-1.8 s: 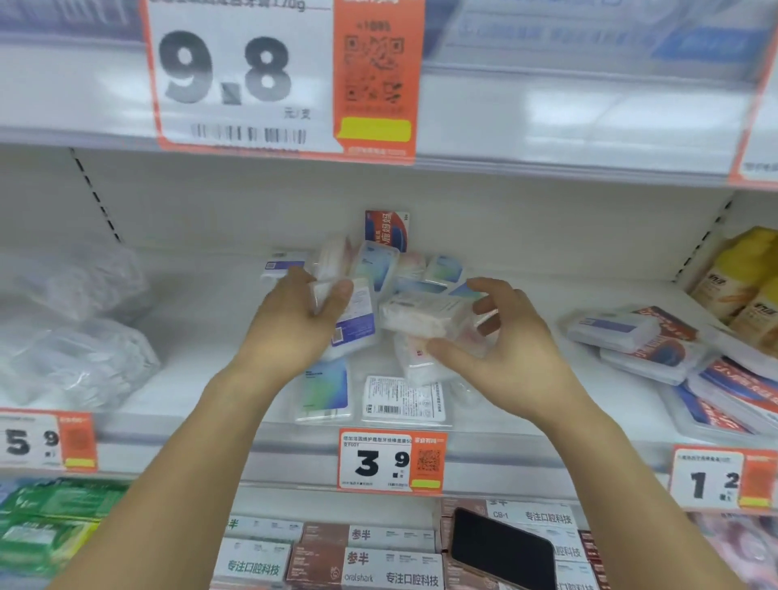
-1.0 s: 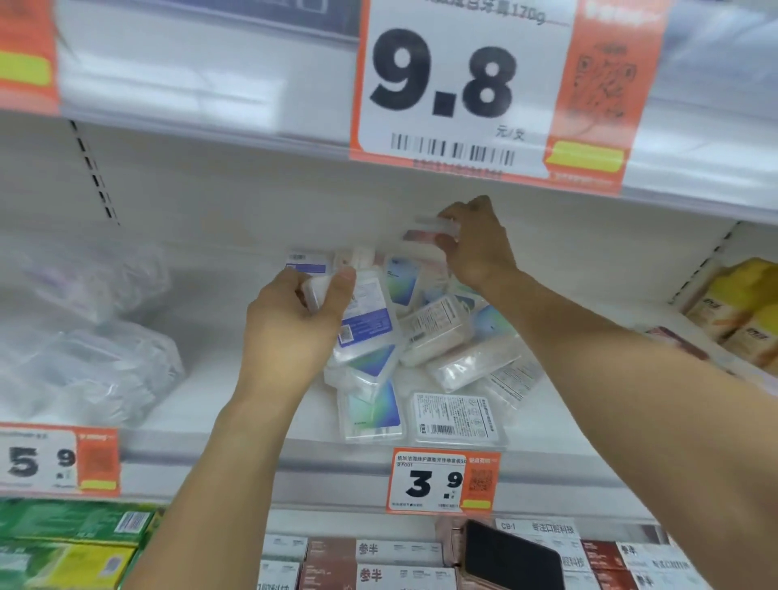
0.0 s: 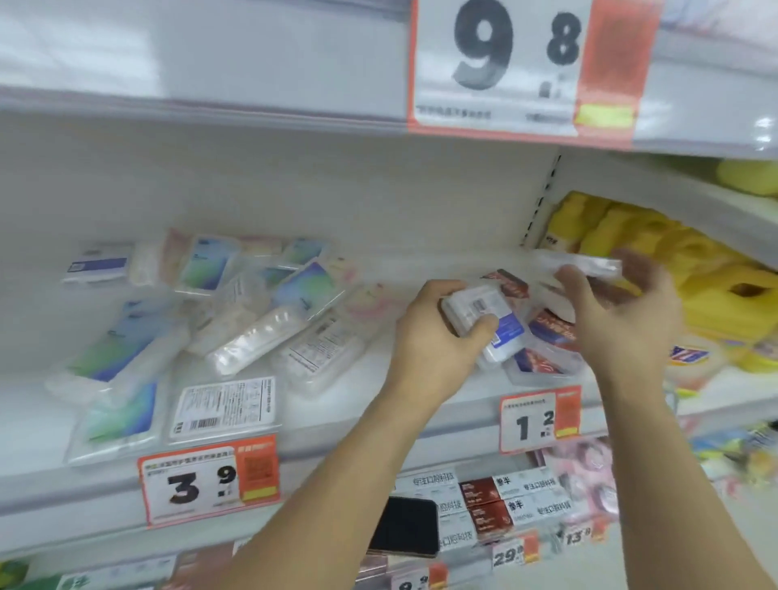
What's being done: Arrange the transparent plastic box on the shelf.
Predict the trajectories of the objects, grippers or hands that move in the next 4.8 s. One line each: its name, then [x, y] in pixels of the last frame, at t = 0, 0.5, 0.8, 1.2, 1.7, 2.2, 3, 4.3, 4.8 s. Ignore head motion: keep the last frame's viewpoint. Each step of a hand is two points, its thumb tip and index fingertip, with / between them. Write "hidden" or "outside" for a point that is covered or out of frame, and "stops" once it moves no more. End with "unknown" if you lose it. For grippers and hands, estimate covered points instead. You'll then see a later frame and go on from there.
flat floss box with blue back label: [486, 322] [472, 354] stops
red and blue floss box: [581, 264] [518, 280] [513, 278] [506, 277] stops
red and blue floss box: [97, 265] [97, 265] [97, 265] [97, 265] [97, 265] [74, 264] outside [74, 323] [56, 326]
clear box with blue-green label: [119, 353] [119, 353] [119, 353] [119, 353] [130, 343] [81, 344] [89, 349] stops
clear box with barcode label: [156, 260] [156, 260] [156, 260] [156, 260] [156, 260] hidden hidden [129, 248] [158, 262]
left hand: [489, 318]/[469, 290] [505, 324]/[463, 300] [401, 340]/[399, 313] [337, 315]/[327, 300] [154, 349]/[138, 298] [90, 356]/[91, 313] outside [43, 294]/[60, 316] [24, 290]/[45, 315]
right hand: [567, 265]/[610, 249] [546, 293]/[555, 265] [465, 301]/[464, 279] [361, 302]/[372, 279] [344, 312]/[363, 276] [46, 294]/[82, 259] [159, 297]/[197, 235] [108, 289]/[101, 227] [220, 230]/[228, 211]

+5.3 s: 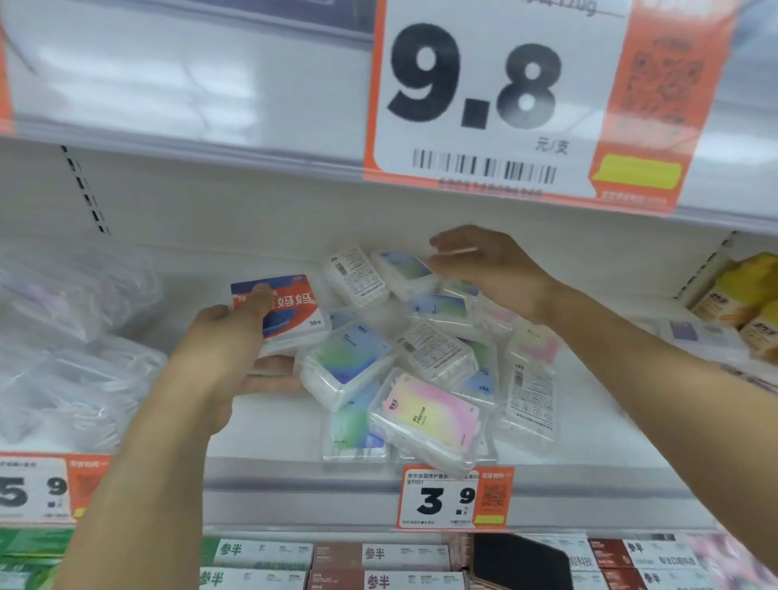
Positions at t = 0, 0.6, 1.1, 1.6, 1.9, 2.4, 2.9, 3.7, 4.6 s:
red and blue floss box: [280, 310] [347, 312] [616, 344] [767, 387] outside outside hidden hidden hidden
left hand: [273, 293]/[283, 308] [355, 303]/[326, 303] [596, 325]/[583, 351] [587, 418]/[536, 383] [581, 380]/[569, 363] [440, 429]/[415, 368] [22, 359]/[14, 326] outside [14, 405]/outside
right hand: [424, 267]/[427, 241] [477, 368]/[505, 344] [627, 346]/[635, 306] [722, 391]/[773, 372] [757, 382]/outside [461, 445]/[444, 393] [123, 440]/[150, 372] [41, 277]/[109, 237] [62, 437]/[97, 336]

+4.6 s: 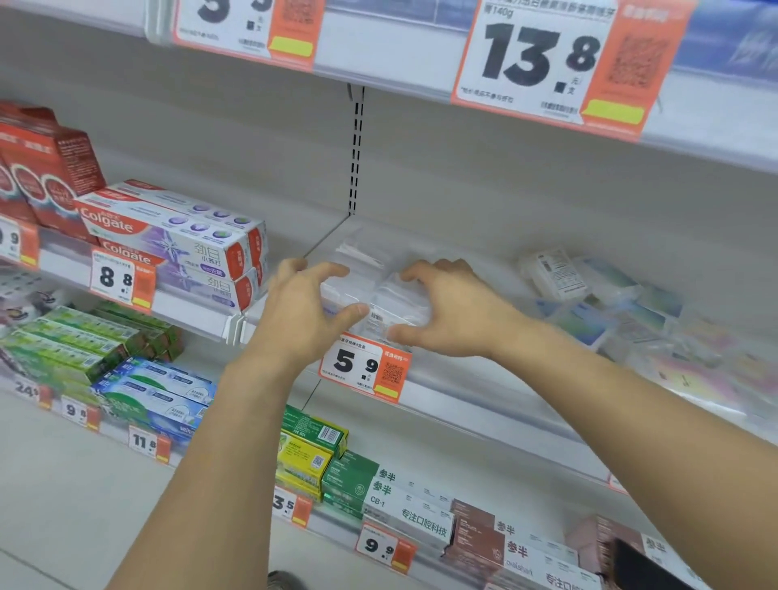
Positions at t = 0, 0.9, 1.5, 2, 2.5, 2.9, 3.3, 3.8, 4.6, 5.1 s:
clear box with purple label: [401, 307] [463, 306] [449, 317] [432, 317] [426, 329] stops
clear box with purple label: [346, 296] [349, 282] [349, 282] [350, 282] [374, 238] [370, 304] [365, 305] [364, 305] [354, 302] [354, 302]
clear box with purple label: [368, 252] [368, 252] [368, 252] [368, 252] [368, 252] [368, 252] [368, 252] [368, 252] [364, 258] [380, 207]
left hand: [366, 305]/[348, 266] [437, 349]/[458, 264] [450, 321]/[466, 291] [368, 289]/[336, 253] [316, 207]/[334, 245] [357, 281]/[351, 265] [357, 280]/[353, 266] [358, 284]/[351, 271] [400, 254]/[371, 211] [354, 175]/[368, 205]
right hand: [387, 333]/[399, 275] [463, 335]/[471, 276] [446, 356]/[453, 273] [428, 335]/[451, 289] [361, 263]/[385, 205] [371, 322]/[380, 276] [409, 332]/[419, 295] [433, 279]/[445, 262] [443, 251]/[449, 238] [384, 226]/[399, 178]

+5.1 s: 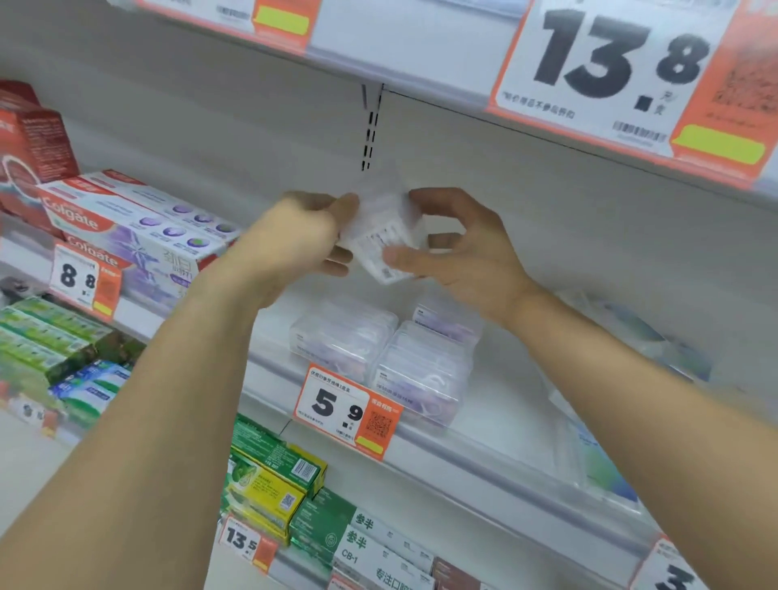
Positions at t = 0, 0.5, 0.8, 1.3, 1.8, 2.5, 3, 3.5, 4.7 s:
clear box with purple label: [383, 231] [396, 220] [397, 219] [397, 248] [389, 292] [382, 290] stops
left hand: [357, 192]/[370, 226] [396, 274]/[384, 189] [406, 238]/[386, 170] [356, 229]/[336, 229] [370, 266]/[356, 258] [364, 279]/[333, 300] [365, 279]/[327, 307] [364, 280]/[327, 307] [366, 275]/[337, 289]
right hand: [386, 253]/[409, 200] [396, 226]/[416, 199] [391, 243]/[422, 175] [373, 266]/[400, 219] [428, 290]/[434, 263] [441, 314]/[468, 304] [433, 314]/[464, 300] [433, 317]/[469, 299] [444, 309]/[487, 292]

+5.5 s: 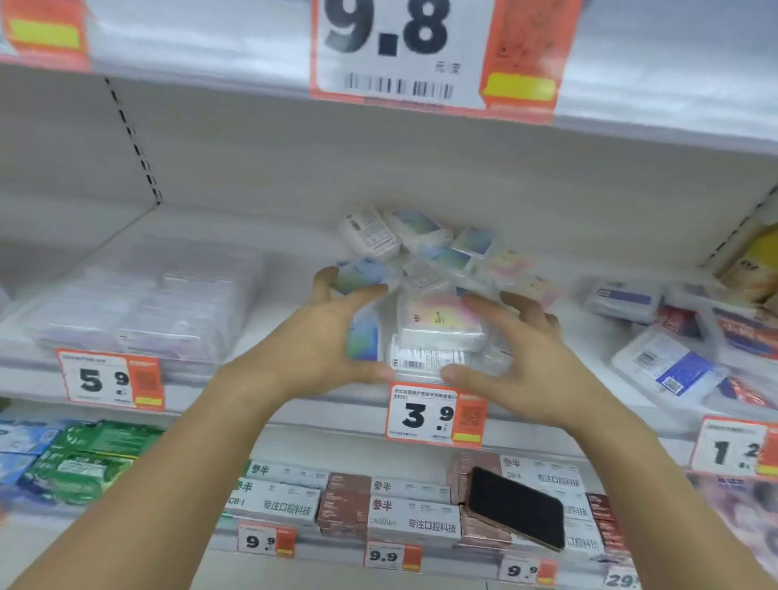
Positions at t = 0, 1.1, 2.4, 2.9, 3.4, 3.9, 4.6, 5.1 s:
clear box with blue-green label: [362, 335] [366, 295] [372, 324] [377, 344] [366, 347] stops
clear box with blue-green label: [428, 359] [430, 322] [430, 323] [449, 350] [432, 351] stops
clear box with pink-yellow label: [441, 319] [475, 293] hidden [483, 282] [483, 282] [482, 291] [645, 314] [671, 326]
clear box with pink-yellow label: [535, 292] [535, 292] [535, 292] [535, 292] [535, 292] [552, 292] [568, 292] [552, 304]
left hand: [397, 376]/[398, 283] [403, 296]/[357, 274] [399, 350]/[373, 285] [412, 316]/[406, 321] [399, 316]/[396, 329] [411, 256]/[414, 270] [580, 310]/[572, 270] [591, 340]/[588, 287]
right hand: [444, 371]/[459, 292] [456, 316]/[498, 263] [420, 319]/[438, 266] [440, 357]/[435, 325] [425, 363]/[429, 295] [479, 298]/[495, 269] [637, 307]/[644, 300] [669, 320]/[673, 304]

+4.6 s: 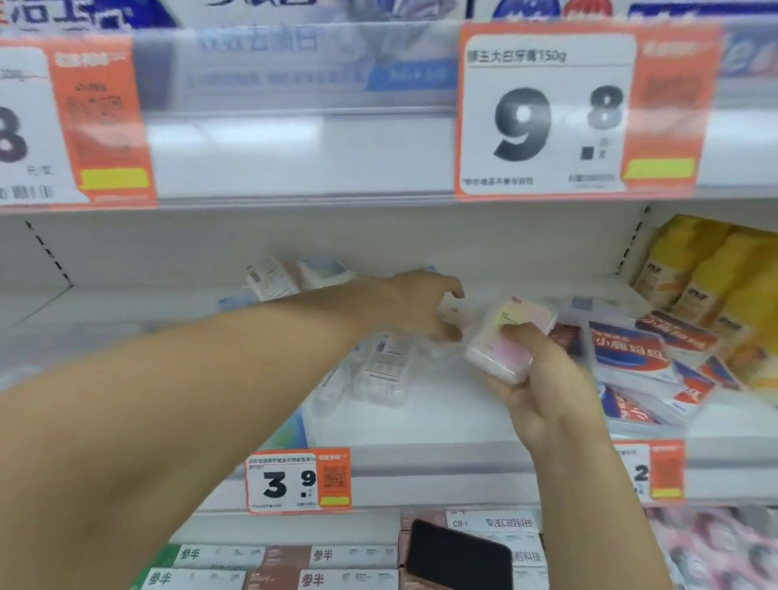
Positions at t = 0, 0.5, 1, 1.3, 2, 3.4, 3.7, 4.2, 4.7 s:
clear box with pink-yellow label: [511, 338] [531, 349] [507, 354] [444, 392] [410, 406] [416, 408] stops
clear box with pink-yellow label: [452, 322] [433, 338] [400, 379] [373, 396] [344, 407] stops
clear box with pink-yellow label: [387, 367] [387, 367] hidden hidden hidden [384, 345] [386, 331] [343, 322] [344, 323]
clear box with blue-green label: hidden hidden hidden hidden hidden hidden [273, 358] [256, 349] [218, 305]
left hand: [462, 341]/[459, 299] [468, 371]/[471, 314] [442, 390]/[408, 347] [406, 412]/[389, 357] [389, 371]/[347, 383] [326, 383]/[364, 319] [314, 368]/[317, 316] [267, 373]/[261, 329] [183, 262]/[227, 334]
right hand: [496, 333]/[509, 324] [520, 344]/[530, 325] [504, 350]/[497, 329] [448, 383]/[445, 365] [406, 370]/[407, 373] [371, 378]/[384, 356] [377, 355]/[384, 313] [349, 358]/[346, 305] [334, 343]/[337, 301]

